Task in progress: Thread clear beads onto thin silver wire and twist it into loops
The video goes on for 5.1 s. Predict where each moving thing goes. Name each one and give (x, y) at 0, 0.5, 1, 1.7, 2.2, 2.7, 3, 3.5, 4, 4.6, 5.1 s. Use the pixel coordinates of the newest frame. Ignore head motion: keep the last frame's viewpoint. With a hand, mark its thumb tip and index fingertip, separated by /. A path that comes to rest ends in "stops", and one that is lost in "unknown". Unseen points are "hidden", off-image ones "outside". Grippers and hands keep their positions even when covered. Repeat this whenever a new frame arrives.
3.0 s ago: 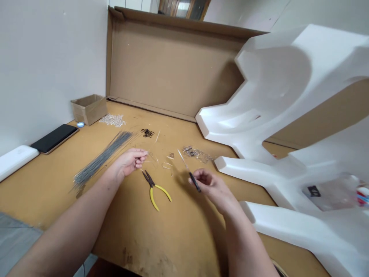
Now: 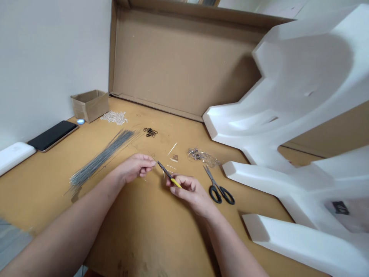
yellow-handled pliers: (172, 179) (170, 180) (168, 180) (165, 181) (165, 178) (163, 178) (163, 179) (165, 179) (164, 179) (167, 180) (168, 179)
bent thin silver wire: (161, 160) (161, 164) (159, 165) (154, 165) (155, 167) (154, 167) (154, 168) (155, 168) (156, 169) (159, 170) (160, 170)
left hand: (158, 164)/(151, 166) (157, 167)/(153, 168) (155, 167)/(153, 167) (154, 170)/(153, 172) (155, 168)/(152, 170) (155, 169)/(154, 172) (155, 169)/(154, 172) (156, 170)/(153, 171) (155, 170)/(153, 171) (158, 171)/(156, 172) (159, 171)/(158, 172)
right hand: (171, 188)/(181, 194) (167, 188)/(179, 194) (165, 188)/(177, 194) (160, 187)/(170, 194) (159, 183)/(166, 191) (159, 182)/(161, 188) (157, 183)/(164, 191) (158, 182)/(164, 192) (157, 184)/(161, 189) (159, 181)/(160, 184) (161, 178)/(161, 185)

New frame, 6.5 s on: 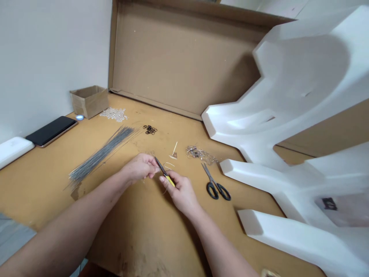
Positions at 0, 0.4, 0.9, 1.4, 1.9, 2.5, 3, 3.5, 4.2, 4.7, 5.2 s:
yellow-handled pliers: (167, 177) (167, 176) (168, 177) (168, 177) (169, 176) (168, 176) (169, 176) (178, 175) (170, 194) (168, 199) (168, 199)
bent thin silver wire: (161, 166) (160, 166) (161, 167) (161, 167) (163, 167) (162, 168) (163, 167) (153, 157) (153, 152) (166, 160) (171, 164)
left hand: (158, 169)/(157, 170) (157, 171)/(157, 170) (159, 171)/(158, 170) (157, 172)/(158, 170) (160, 170)/(158, 168) (159, 169)/(158, 169) (162, 169)/(160, 170) (151, 154)/(149, 154) (146, 146)/(144, 146) (161, 156)/(158, 157) (160, 155)/(157, 154)
right hand: (160, 175)/(160, 182) (161, 175)/(161, 179) (162, 176)/(161, 183) (164, 175)/(163, 177) (163, 175)/(162, 181) (164, 175)/(162, 178) (163, 174)/(163, 183) (172, 174)/(175, 182) (165, 199)/(168, 196) (179, 170)/(175, 167) (189, 168)/(188, 169)

